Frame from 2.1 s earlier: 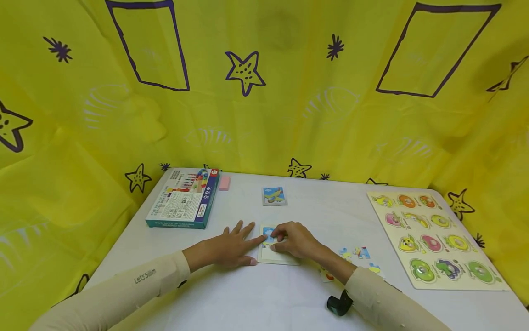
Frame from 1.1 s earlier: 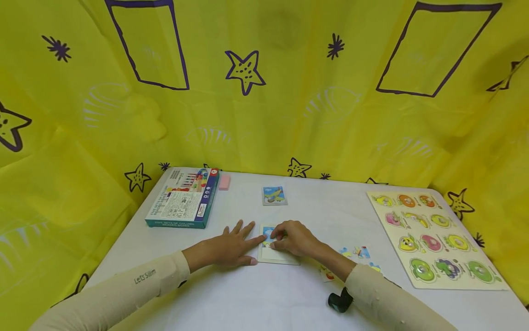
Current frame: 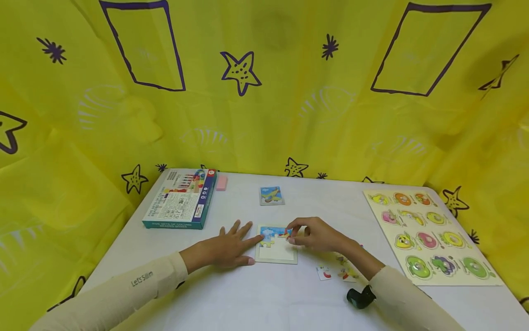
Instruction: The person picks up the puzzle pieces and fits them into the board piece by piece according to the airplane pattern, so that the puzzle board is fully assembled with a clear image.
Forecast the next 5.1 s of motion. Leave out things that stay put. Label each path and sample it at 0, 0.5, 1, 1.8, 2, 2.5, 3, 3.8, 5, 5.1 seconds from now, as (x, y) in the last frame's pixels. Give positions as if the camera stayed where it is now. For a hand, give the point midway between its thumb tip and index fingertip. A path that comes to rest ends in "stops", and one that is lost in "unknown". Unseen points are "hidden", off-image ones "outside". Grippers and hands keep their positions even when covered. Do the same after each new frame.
yellow airplane body puzzle piece: (343, 251) (343, 252) (344, 252) (344, 251) (345, 252) (344, 252) (342, 250) (332, 246) (310, 248) (307, 248)
right hand: (292, 238) (324, 247) (346, 253) (344, 255) (345, 255) (345, 255) (343, 254) (335, 247) (313, 251) (312, 251)

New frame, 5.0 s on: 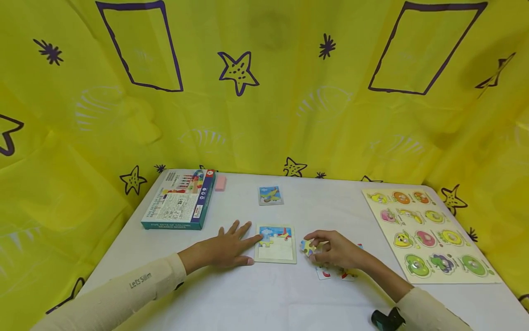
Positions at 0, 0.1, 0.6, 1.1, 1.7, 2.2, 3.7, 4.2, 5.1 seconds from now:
yellow airplane body puzzle piece: (308, 247) (306, 247) (295, 246) (278, 241) stops
right hand: (312, 251) (311, 251) (300, 250) (281, 244) stops

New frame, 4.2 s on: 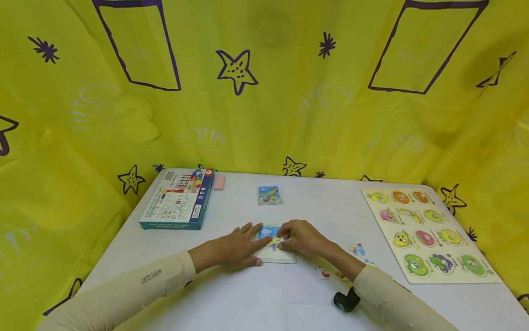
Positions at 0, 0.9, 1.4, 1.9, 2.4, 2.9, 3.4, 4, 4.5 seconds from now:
right hand: (281, 243) (281, 244) (282, 244) (290, 243) (326, 241) (358, 245) (364, 249) stops

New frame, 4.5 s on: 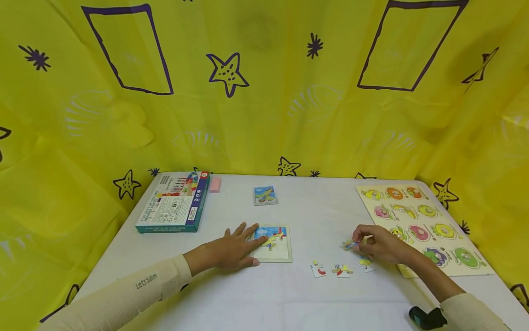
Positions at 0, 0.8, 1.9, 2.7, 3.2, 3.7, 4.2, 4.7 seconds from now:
blue puzzle piece with red detail: (350, 245) (337, 243) (311, 244) (286, 240) (282, 242) stops
right hand: (360, 247) (341, 242) (317, 246) (293, 242) (285, 243) stops

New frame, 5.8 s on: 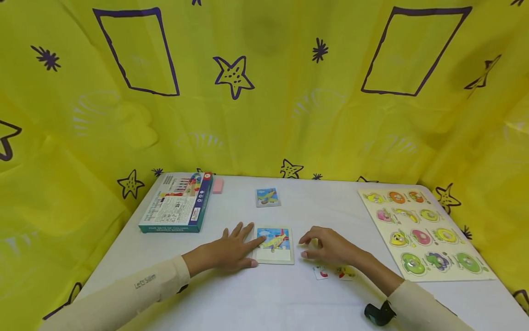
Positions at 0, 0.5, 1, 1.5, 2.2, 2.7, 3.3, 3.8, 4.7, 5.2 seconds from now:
white puzzle corner with red patch: (321, 273) (320, 272) (320, 270) (321, 269) (315, 267) (312, 264) (296, 260) (287, 260) (269, 253) (262, 254)
right hand: (305, 251) (327, 269) (322, 272) (322, 272) (318, 270) (315, 265) (299, 259) (292, 259) (274, 254) (268, 256)

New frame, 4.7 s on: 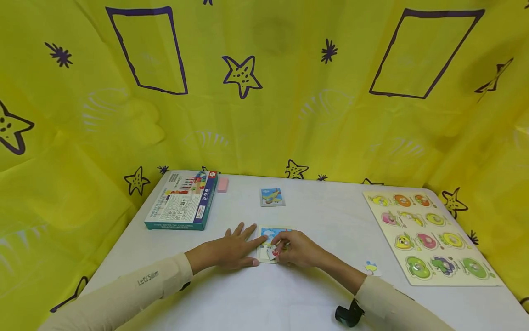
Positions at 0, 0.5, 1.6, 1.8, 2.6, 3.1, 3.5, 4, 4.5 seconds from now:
right hand: (278, 254) (272, 256) (271, 254) (271, 254) (292, 247) (340, 260) (354, 272) stops

